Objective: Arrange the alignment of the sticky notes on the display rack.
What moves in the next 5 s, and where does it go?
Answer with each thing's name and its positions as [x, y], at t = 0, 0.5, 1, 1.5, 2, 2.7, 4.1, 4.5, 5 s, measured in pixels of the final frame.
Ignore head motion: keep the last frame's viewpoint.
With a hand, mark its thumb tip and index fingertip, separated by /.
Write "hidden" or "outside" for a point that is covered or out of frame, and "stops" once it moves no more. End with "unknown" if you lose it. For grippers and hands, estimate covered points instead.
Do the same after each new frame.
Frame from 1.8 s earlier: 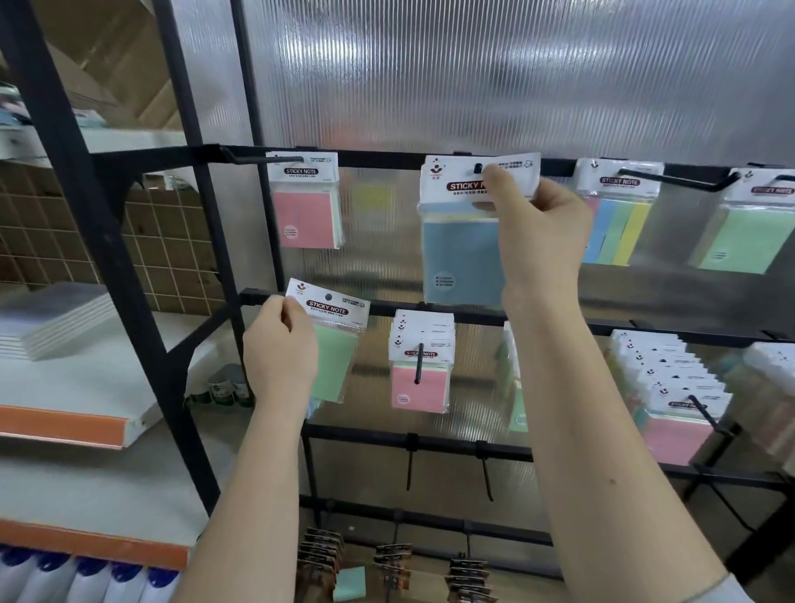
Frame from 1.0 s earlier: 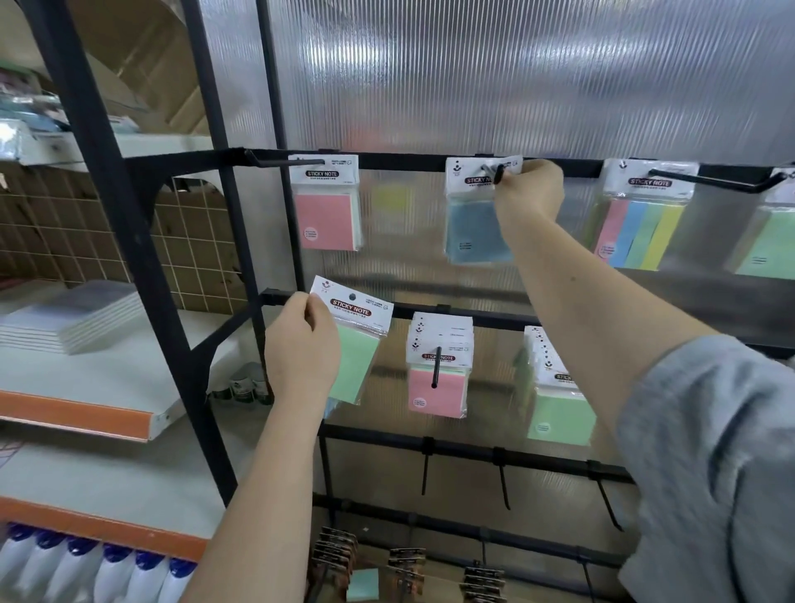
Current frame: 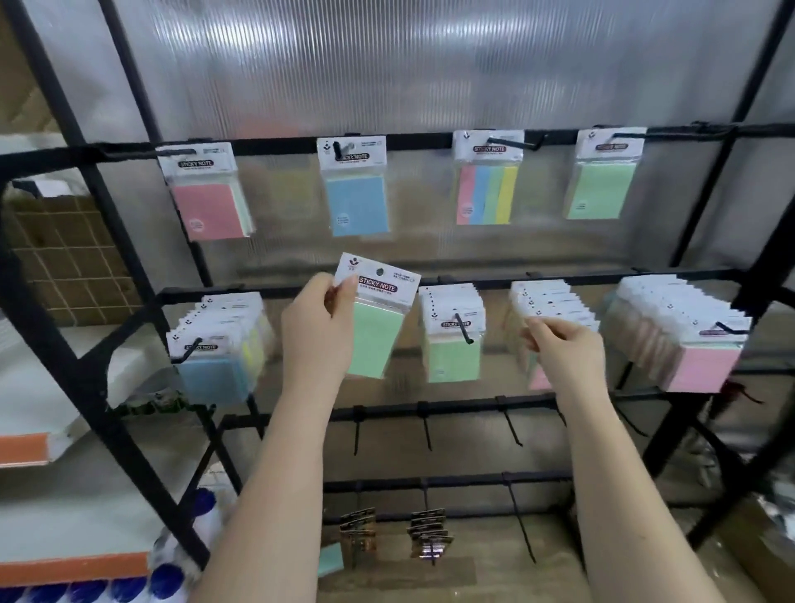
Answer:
green sticky note pack: [371, 317] [582, 280] [737, 214] [734, 182] [714, 186] [624, 175] [610, 175] stops
pink sticky note pack: [706, 354] [706, 354] [706, 354] [706, 354] [706, 354] [706, 354] [700, 363] [743, 369] [740, 348]
pink sticky note pack: [543, 373] [543, 373] [543, 373] [543, 373] [543, 373] [543, 373] [543, 373] [560, 357] [576, 369]
left hand: [347, 272]/[339, 308] [562, 238]/[545, 279] [701, 172]/[703, 220] [701, 135]/[700, 180] [683, 135]/[682, 178] [604, 144]/[600, 162] [549, 336]/[546, 333] [552, 344]/[531, 336] [556, 342]/[573, 360]
right hand: [532, 323]/[515, 328] [699, 304]/[682, 316] [740, 309]/[719, 305] [724, 301]/[705, 298] [708, 296]/[691, 295] [713, 296]/[698, 297] [743, 346]/[729, 356] outside/[782, 367] outside/[780, 341]

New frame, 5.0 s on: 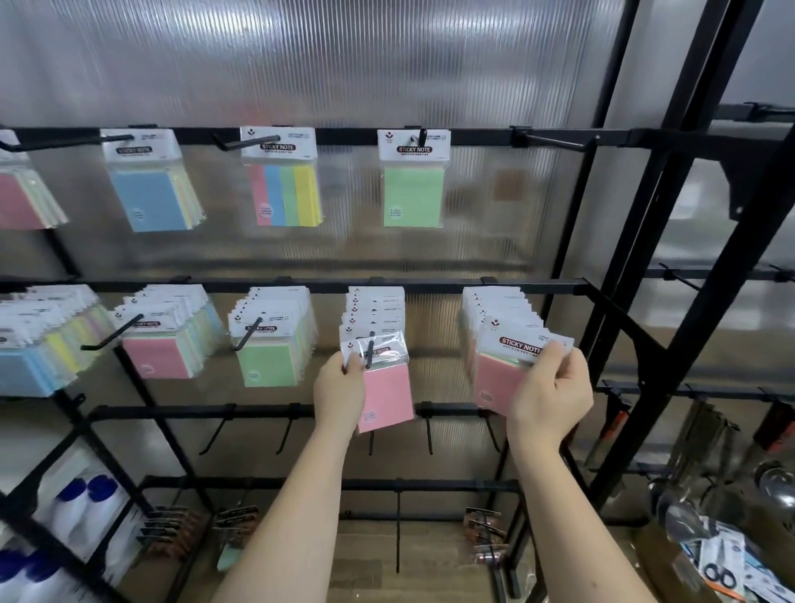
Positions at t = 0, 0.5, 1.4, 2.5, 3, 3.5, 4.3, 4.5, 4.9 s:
pink sticky note pack: [512, 370] [480, 344] [143, 399] [65, 279] [50, 277] [9, 279] outside outside outside
pink sticky note pack: [380, 382] [345, 400] outside outside outside outside outside outside outside
left hand: [350, 353]/[363, 373] [313, 348]/[331, 365] outside outside outside outside outside outside outside
right hand: [564, 342]/[537, 366] [525, 306]/[518, 343] [208, 329]/[191, 389] [102, 229]/[101, 263] [90, 228]/[86, 264] [62, 228]/[51, 265] [44, 238]/[14, 276] [37, 236]/[7, 276] outside

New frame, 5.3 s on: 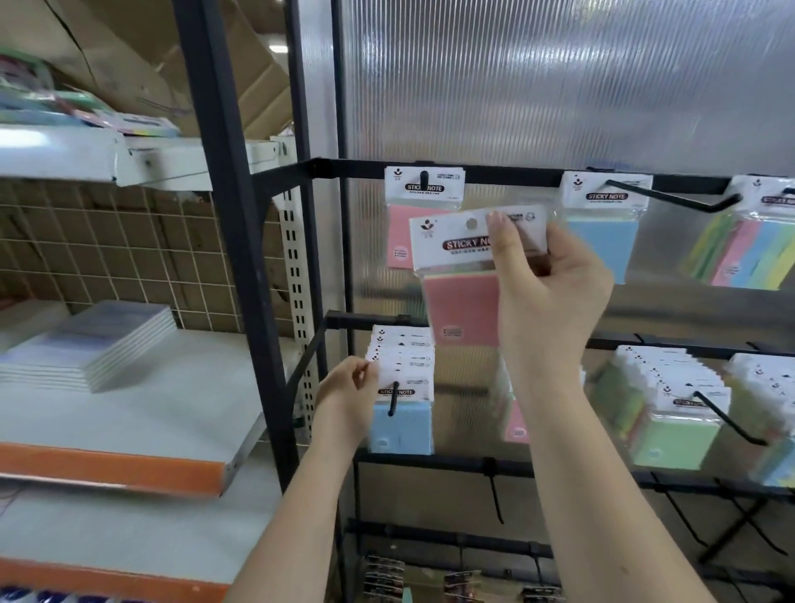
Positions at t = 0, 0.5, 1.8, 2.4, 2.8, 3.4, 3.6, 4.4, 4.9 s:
pink sticky note pack: [470, 277] [424, 235] [421, 221] stops
blue sticky note pack: [401, 418] [401, 418] [403, 421] [391, 427] [366, 454] [372, 448] [378, 459] [481, 453] [460, 452]
pink sticky note pack: [515, 420] [515, 420] [515, 420] [515, 420] [540, 409] [553, 438] [565, 461] [714, 367] [630, 321]
left hand: [373, 363]/[375, 378] [368, 370]/[366, 371] [375, 387]/[370, 386] [377, 373]/[373, 392] [381, 380]/[376, 394] [378, 374]/[372, 387] [384, 376]/[376, 390] [463, 362]/[452, 386] [434, 353]/[421, 372]
right hand: [496, 210]/[494, 240] [448, 155]/[470, 222] [467, 183]/[467, 179] [580, 342]/[571, 340] [575, 399]/[567, 402] [591, 409]/[569, 412] [608, 423]/[584, 438] [750, 306]/[744, 332] [661, 258]/[659, 286]

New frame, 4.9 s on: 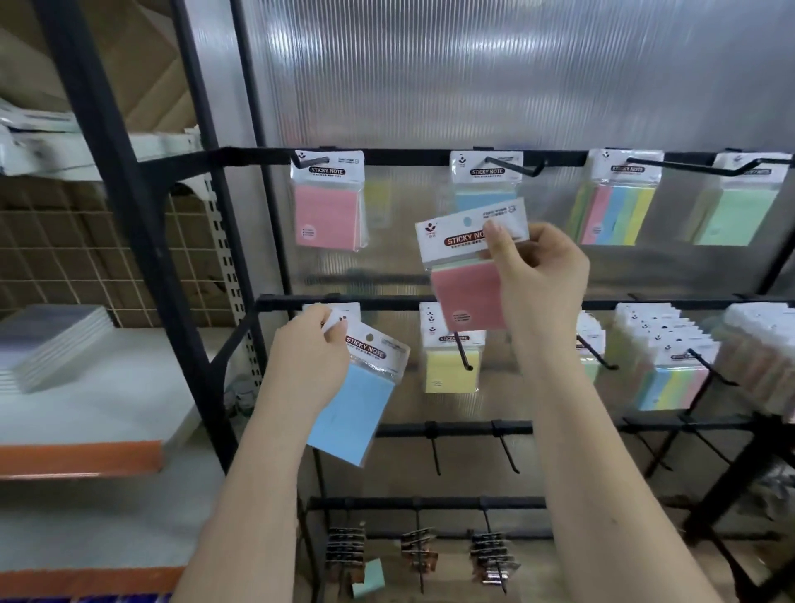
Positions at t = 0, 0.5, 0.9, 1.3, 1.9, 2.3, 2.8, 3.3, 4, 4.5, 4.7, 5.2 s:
blue sticky note pack: [355, 393] [265, 398] [255, 393] [256, 389] [243, 385] [277, 372] [404, 341] [530, 245] [526, 222] [499, 203] [496, 200] [488, 201]
pink sticky note pack: [473, 267] [298, 211] [296, 208] [309, 214] [329, 202] stops
left hand: [333, 314]/[327, 332] [231, 318]/[233, 347] [222, 309]/[230, 334] [222, 306]/[229, 326] [210, 303]/[217, 325] [237, 295]/[251, 320] [373, 265]/[378, 287] [504, 180]/[498, 205] [501, 165]/[499, 188] [487, 153]/[470, 176] [488, 152]/[460, 176] [452, 187]/[438, 192]
right hand: [491, 214]/[493, 237] [314, 148]/[321, 173] [319, 145]/[323, 170] [324, 155]/[329, 180] [339, 157]/[358, 169] [391, 183]/[384, 198] [504, 300]/[501, 315] [569, 334]/[560, 344] [565, 333]/[555, 338] [564, 330]/[555, 333] [567, 326]/[559, 327] [535, 338]/[525, 339]

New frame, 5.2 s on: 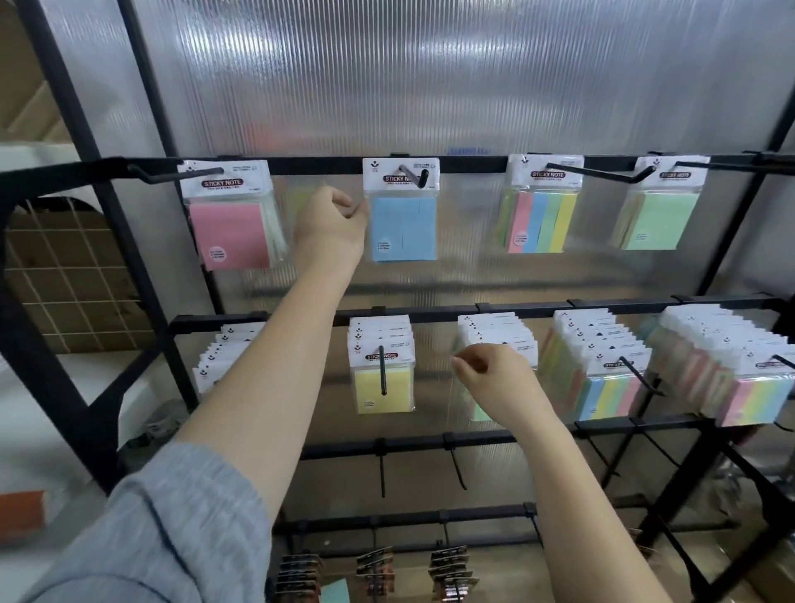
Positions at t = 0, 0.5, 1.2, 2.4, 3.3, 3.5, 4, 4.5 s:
yellow sticky note pack: [383, 380] [383, 379] [385, 405] [414, 394] [496, 468] [512, 515] [626, 552] outside
multicolor striped sticky note pack: [228, 408] [228, 408] [228, 408] [239, 422] [250, 459] [264, 476] [355, 463] [529, 444]
left hand: [362, 198]/[349, 202] [288, 319]/[289, 330] [213, 354]/[213, 360] [195, 396]/[211, 415] [200, 398]/[214, 425] [219, 403]/[215, 451] [316, 391]/[320, 425] [482, 375]/[503, 419]
right hand: [456, 356]/[450, 356] [409, 361]/[405, 376] [404, 360]/[402, 390] [433, 336]/[435, 365] [541, 385]/[535, 442] [566, 432]/[551, 481] [702, 466]/[650, 499] outside

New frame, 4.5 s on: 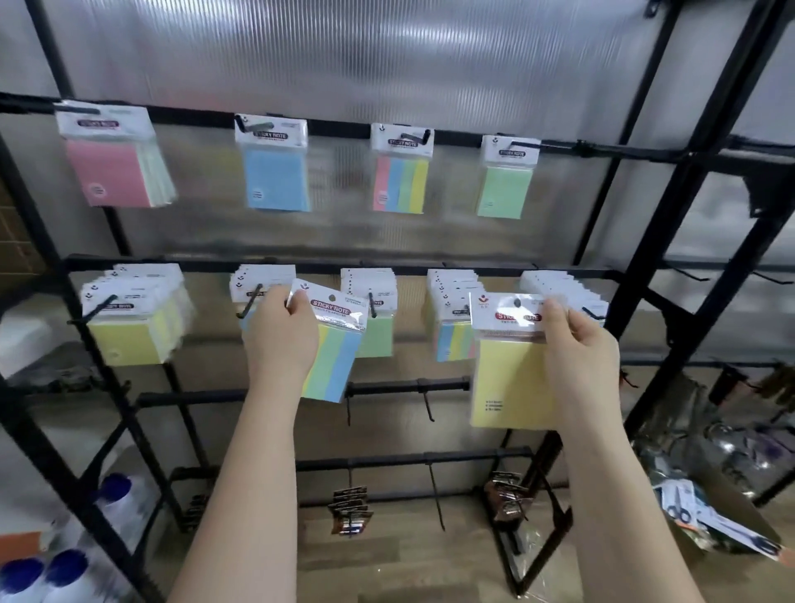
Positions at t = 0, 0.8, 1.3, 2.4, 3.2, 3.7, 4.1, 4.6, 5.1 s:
yellow sticky note pack: [513, 362] [616, 303] [645, 220] [630, 198] [573, 183] [580, 181] stops
multicolor striped sticky note pack: [328, 343] [525, 284] [513, 245] [618, 238] [652, 239] [630, 216] [534, 161] [445, 151] [445, 161]
left hand: [294, 289]/[297, 318] [418, 256]/[422, 278] [442, 221]/[439, 242] [478, 228]/[488, 247] [453, 239]/[468, 261] [425, 207]/[427, 239] [411, 147]/[404, 181] [408, 124]/[397, 155] [398, 138]/[391, 157]
right hand: [553, 298]/[533, 337] [659, 248]/[632, 276] [701, 166]/[675, 214] [657, 148]/[667, 178] [602, 141]/[607, 146] [573, 194]/[575, 188] [517, 228]/[514, 221] [483, 274]/[478, 266] [473, 283]/[464, 275]

